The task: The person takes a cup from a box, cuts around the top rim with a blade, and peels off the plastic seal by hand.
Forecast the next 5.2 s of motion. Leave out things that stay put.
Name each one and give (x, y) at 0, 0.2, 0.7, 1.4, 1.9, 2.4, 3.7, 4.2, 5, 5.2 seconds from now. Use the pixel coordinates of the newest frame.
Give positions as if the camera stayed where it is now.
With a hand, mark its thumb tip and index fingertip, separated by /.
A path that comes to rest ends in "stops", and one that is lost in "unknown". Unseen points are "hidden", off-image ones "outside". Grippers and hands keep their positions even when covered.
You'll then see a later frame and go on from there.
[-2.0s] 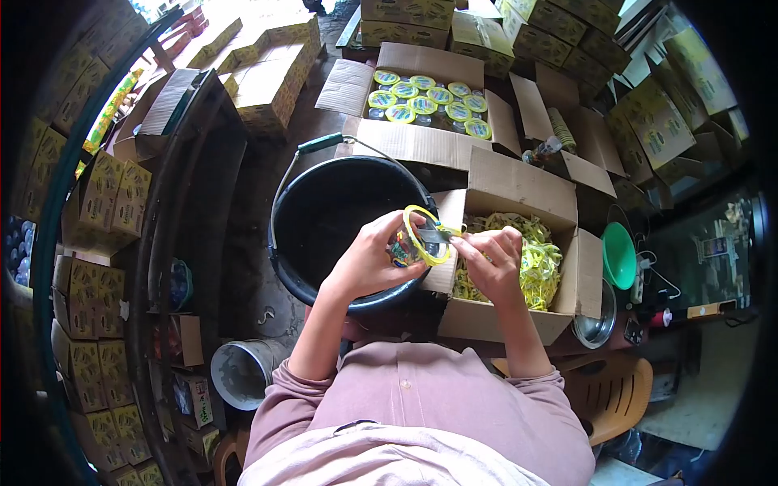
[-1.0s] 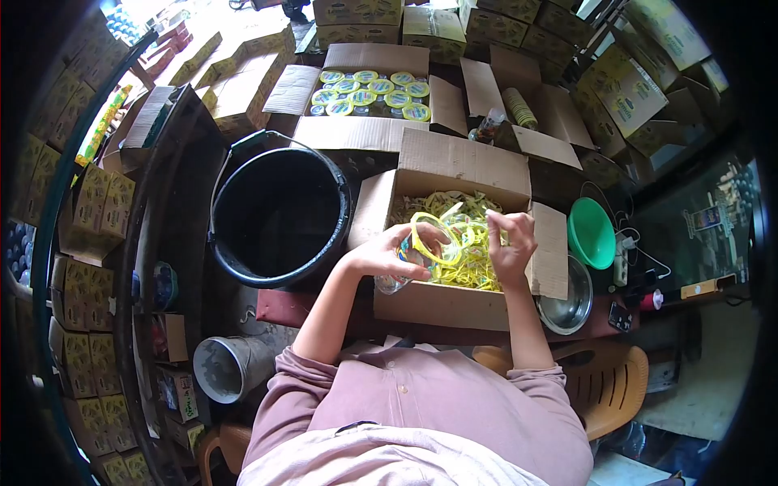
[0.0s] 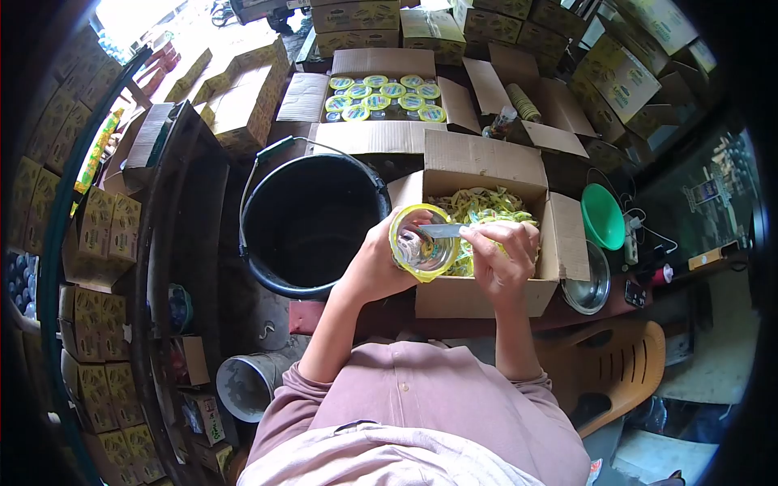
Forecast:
clear plastic cup with yellow rim: (423, 242) (417, 240) (440, 225) (451, 219) (447, 197) (456, 201) (456, 201) (463, 213) (503, 245) (515, 249)
flat metal cutter blade: (445, 231) (445, 233) (488, 237) (488, 212) (484, 192) (493, 184) (490, 192) (496, 198) (540, 239) (543, 243)
left hand: (435, 265)/(428, 219) (430, 266)/(422, 216) (446, 255)/(431, 196) (460, 243)/(445, 190) (463, 218)/(436, 168) (477, 224)/(446, 189) (474, 224)/(445, 194) (480, 237)/(452, 203) (510, 253)/(492, 223) (522, 260)/(504, 228)
right hand: (474, 240)/(465, 234) (472, 242)/(468, 236) (484, 256)/(492, 246) (483, 236)/(491, 223) (474, 216)/(485, 208) (479, 213)/(490, 200) (484, 217)/(490, 209) (491, 222)/(497, 214) (533, 258)/(541, 253) (537, 261)/(544, 258)

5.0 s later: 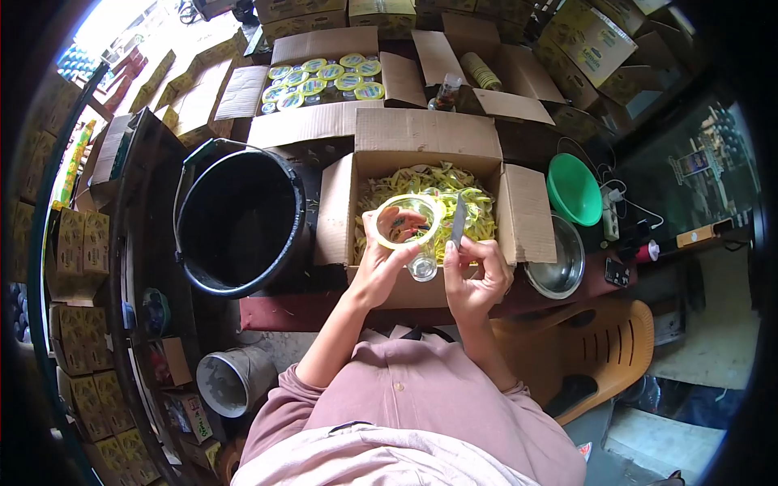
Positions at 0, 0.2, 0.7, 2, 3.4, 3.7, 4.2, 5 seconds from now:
clear plastic cup with yellow rim: (410, 233) (427, 237) (428, 215) (418, 211) (421, 214) (420, 213) (424, 222) (421, 210)
flat metal cutter blade: (458, 224) (462, 228) (462, 192) (456, 201) (457, 194) (452, 198) (455, 190) (455, 202)
left hand: (416, 243)/(397, 208) (435, 251)/(414, 213) (444, 235)/(419, 198) (421, 226)/(408, 189) (433, 236)/(415, 195) (433, 231)/(412, 196) (425, 234)/(413, 195) (432, 227)/(414, 184)
right hand: (451, 247)/(460, 242) (456, 251)/(464, 247) (461, 220)/(468, 212) (451, 223)/(459, 218) (451, 218)/(458, 211) (448, 224)/(455, 218) (452, 215)/(459, 206) (449, 229)/(459, 221)

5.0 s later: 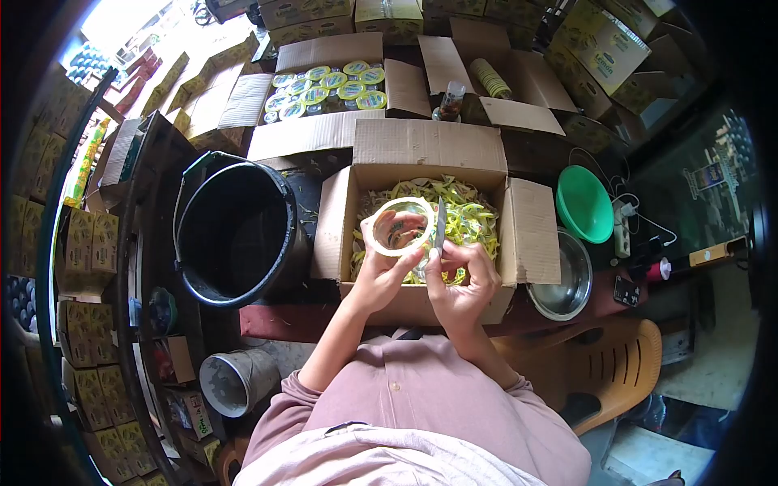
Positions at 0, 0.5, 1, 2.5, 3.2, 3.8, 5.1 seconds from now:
clear plastic cup with yellow rim: (406, 234) (406, 237) (411, 243) (418, 267) (412, 252) (409, 250) (416, 268)
flat metal cutter blade: (440, 227) (445, 228) (449, 229) (465, 222) (447, 235) stops
left hand: (416, 252)/(400, 206) (417, 262)/(392, 213) (422, 267)/(407, 220) (368, 231)/(420, 226) (427, 278)/(420, 235) (426, 279)/(418, 224) (422, 301)/(423, 243)
right hand: (434, 256)/(443, 249) (437, 255)/(446, 248) (441, 256)/(451, 248) (459, 247)/(466, 240) (445, 255)/(449, 247) (450, 262)/(453, 253) (450, 261)/(454, 254)

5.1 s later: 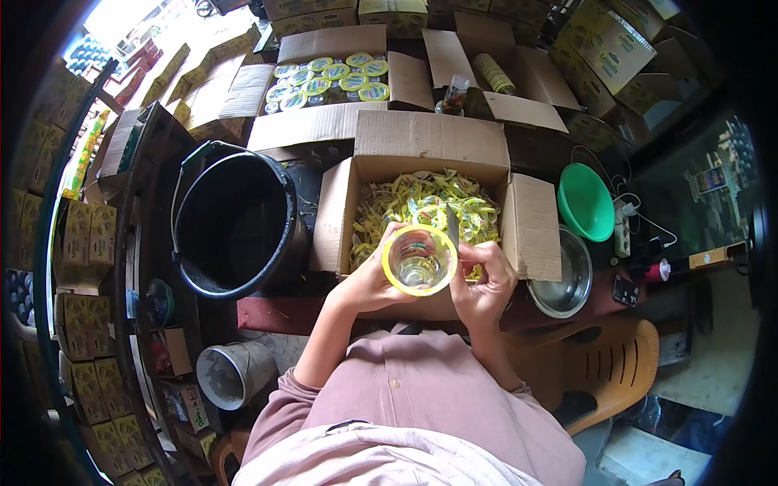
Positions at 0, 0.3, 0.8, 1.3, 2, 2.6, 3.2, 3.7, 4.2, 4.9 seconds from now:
clear plastic cup with yellow rim: (418, 261) (412, 250) (421, 244) (400, 232) (413, 236) (405, 242) (410, 254) (411, 256) (416, 270) (418, 267)
flat metal cutter blade: (452, 230) (462, 233) (457, 233) (504, 251) (517, 276) (514, 273) (516, 265) (519, 258) (517, 258) (513, 266)
thin yellow seal strip: hidden hidden hidden hidden hidden hidden hidden hidden (428, 232) (434, 251)
left hand: (423, 295)/(425, 236) (414, 266)/(410, 215) (432, 265)/(416, 209) (421, 258)/(395, 206) (431, 261)/(405, 208) (417, 267)/(392, 211) (419, 286)/(409, 225) (413, 287)/(405, 223) (415, 304)/(426, 243) (415, 298)/(419, 233)
right hand: (453, 255)/(457, 248) (455, 257)/(463, 254) (453, 256)/(459, 250) (501, 257)/(514, 243) (498, 256)/(506, 248) (440, 242)/(445, 239) (455, 213)/(464, 211) (443, 233)/(452, 231) (434, 227)/(441, 218) (423, 238)/(430, 235)

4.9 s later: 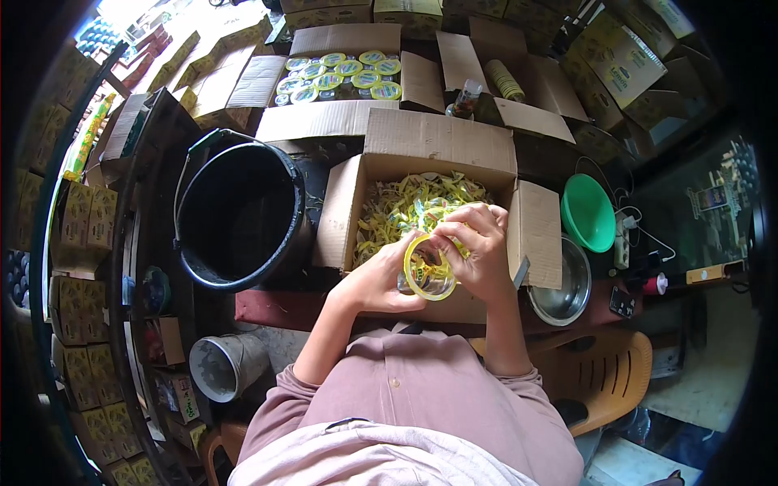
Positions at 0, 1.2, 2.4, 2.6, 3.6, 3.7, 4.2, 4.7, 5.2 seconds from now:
clear plastic cup with yellow rim: (427, 267) (412, 260) (392, 244) (392, 243) (417, 239) (416, 240) (418, 242) (409, 229) (408, 230)
flat metal cutter blade: (521, 271) (525, 267) (525, 268) (525, 268) (520, 275) (520, 274) (531, 286) (461, 234) (449, 230)
thin yellow seal strip: (445, 253) (435, 283) (445, 213) (445, 214) hidden hidden hidden hidden hidden
left hand: (422, 299)/(429, 234) (416, 292)/(428, 239) (394, 270)/(408, 231) (395, 268)/(406, 228) (417, 244)/(413, 211) (414, 245)/(410, 211) (416, 247)/(412, 211) (426, 256)/(398, 195) (430, 258)/(393, 197)
right hand: (434, 239)/(441, 236) (438, 238)/(444, 232) (451, 209)/(454, 205) (450, 216)/(453, 209) (516, 283)/(528, 288) (515, 284)/(529, 287) (526, 293)/(531, 288) (454, 253)/(464, 249) (443, 253)/(452, 247)

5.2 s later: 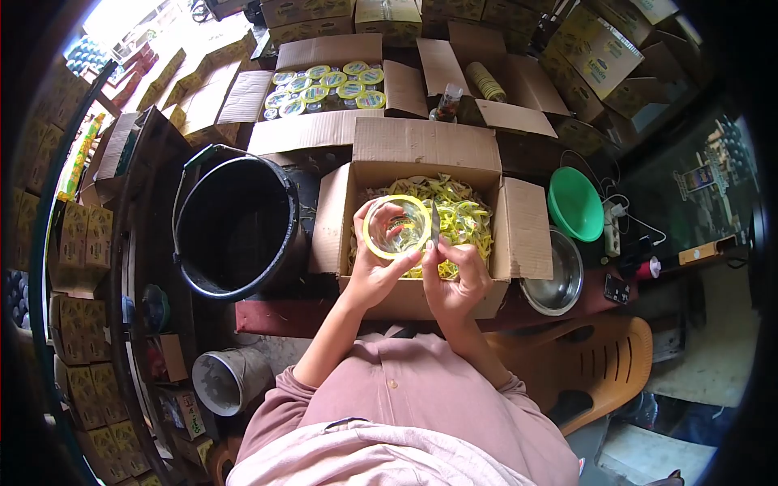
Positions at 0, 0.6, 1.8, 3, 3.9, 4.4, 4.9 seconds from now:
clear plastic cup with yellow rim: (397, 228) (373, 218) (389, 211) (396, 215) (401, 217) stops
flat metal cutter blade: (435, 226) (411, 214) (429, 200) (441, 208) stops
left hand: (420, 254)/(382, 199) (395, 242)/(360, 193) (408, 235)/(378, 185) (419, 241)/(377, 184) (420, 246)/(397, 192) (418, 249)/(393, 190) (420, 253)/(391, 187)
right hand: (431, 248)/(439, 241) (404, 238)/(411, 231) (421, 230)/(428, 225) (434, 230)/(443, 228) stops

